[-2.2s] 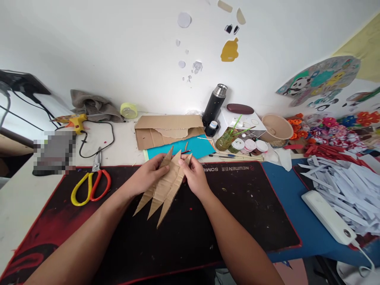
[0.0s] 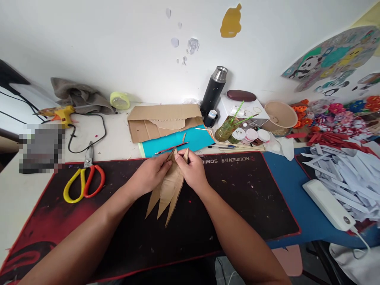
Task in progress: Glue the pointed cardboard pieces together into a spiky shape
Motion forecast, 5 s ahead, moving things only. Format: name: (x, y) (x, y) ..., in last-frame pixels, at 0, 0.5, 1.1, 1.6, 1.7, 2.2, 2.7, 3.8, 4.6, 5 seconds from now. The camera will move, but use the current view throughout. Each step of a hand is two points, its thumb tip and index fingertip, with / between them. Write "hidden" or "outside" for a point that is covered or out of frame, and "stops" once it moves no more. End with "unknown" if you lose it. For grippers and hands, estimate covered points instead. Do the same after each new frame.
spiky pointed cardboard cutout: (170, 184) (170, 186) (160, 182) (159, 185) (160, 186) (162, 180) (172, 182) stops
left hand: (173, 161)/(172, 167) (174, 161)/(170, 168) (169, 156)/(168, 159) (172, 158)/(173, 163) (172, 158)/(172, 162) (165, 152)/(161, 156) (167, 152)/(166, 157) (172, 153)/(170, 159) (172, 155)/(171, 158) (170, 157)/(170, 157)

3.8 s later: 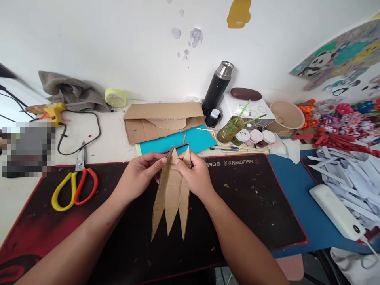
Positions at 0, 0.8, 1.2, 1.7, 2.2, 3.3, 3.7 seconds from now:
left hand: (172, 158)/(170, 164) (171, 159)/(170, 161) (169, 161)/(169, 161) (169, 161)/(170, 153) (172, 163)/(172, 156) (174, 163)/(173, 156) (174, 162)/(171, 160)

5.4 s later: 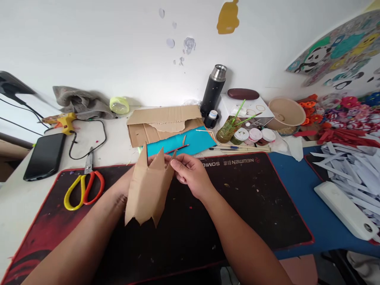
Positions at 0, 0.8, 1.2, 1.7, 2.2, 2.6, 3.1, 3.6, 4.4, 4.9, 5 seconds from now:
spiky pointed cardboard cutout: (149, 187) (152, 191) (154, 193) (151, 197) (152, 200) (152, 193) (151, 195) (151, 196) (148, 198) stops
right hand: (170, 161)/(172, 167) (170, 161)/(173, 170) (169, 161)/(172, 172) (168, 164)/(176, 178) (165, 166)/(175, 178) (169, 163)/(170, 172) (162, 170)/(163, 173) (162, 171)/(163, 174) (167, 165)/(175, 174) stops

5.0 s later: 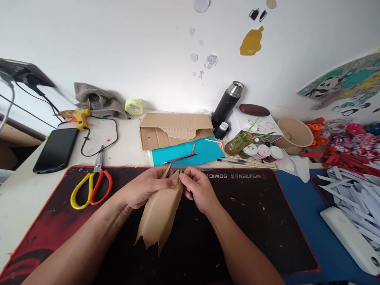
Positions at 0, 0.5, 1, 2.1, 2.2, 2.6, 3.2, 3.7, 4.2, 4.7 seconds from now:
spiky pointed cardboard cutout: (161, 209) (162, 188) (180, 199) (177, 194) (177, 193) (177, 199) (177, 200) (175, 201) (173, 204) (174, 205)
left hand: (181, 182)/(180, 182) (168, 156)/(158, 162) (183, 176)/(184, 167) (176, 166)/(175, 167) (175, 165)/(174, 169) (176, 166)/(175, 172) (174, 169)/(170, 179) (174, 169)/(180, 158) (175, 170)/(182, 165) (175, 172)/(180, 170)
right hand: (179, 174)/(186, 183) (180, 171)/(174, 169) (185, 168)/(175, 172) (186, 168)/(184, 167) (187, 168)/(185, 167) (186, 170)/(185, 171) (184, 171)/(185, 173) (183, 172)/(184, 174) (183, 173)/(185, 175) (183, 175)/(185, 177)

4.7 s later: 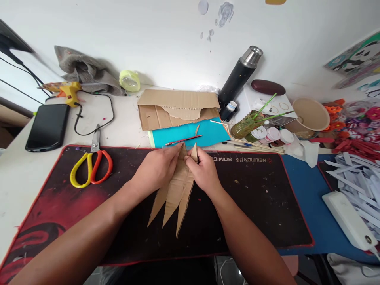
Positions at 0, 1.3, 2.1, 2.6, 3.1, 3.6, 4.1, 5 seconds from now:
spiky pointed cardboard cutout: (177, 186) (182, 184) (184, 183) (184, 184) (183, 184) (174, 190) (169, 192) (178, 177)
left hand: (177, 154)/(183, 152) (185, 153)/(190, 148) (185, 152)/(190, 150) (183, 154)/(189, 142) (181, 155)/(186, 142) (181, 148)/(180, 150) (177, 145)/(175, 157) (182, 157)/(184, 153)
right hand: (186, 157)/(188, 160) (189, 153)/(191, 155) (190, 151)/(193, 155) (190, 152)/(192, 155) (188, 153)/(191, 156) (181, 156)/(183, 159) (179, 159)/(181, 161) (190, 149)/(190, 150)

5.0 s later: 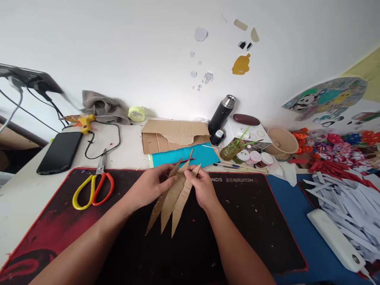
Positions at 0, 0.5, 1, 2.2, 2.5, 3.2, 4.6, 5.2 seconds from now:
spiky pointed cardboard cutout: (174, 195) (170, 202) (164, 196) (157, 196) (157, 196) (157, 196) (137, 203) (131, 169)
yellow hot glue gun: (85, 122) (85, 122) (85, 122) (83, 119) (78, 114) (108, 119) (192, 153) (187, 159)
left hand: (178, 177)/(180, 174) (175, 181)/(172, 186) (172, 180)/(171, 185) (98, 128)/(77, 125) (93, 124)/(76, 128) (110, 136)/(103, 143) (133, 217)/(161, 205) (125, 148)/(136, 154)
right hand: (185, 170)/(185, 171) (183, 172)/(182, 172) (183, 172)/(182, 171) (198, 163)/(195, 165) (196, 164)/(193, 167) (192, 167)/(187, 168) (186, 156)/(180, 152) (183, 163)/(174, 163)

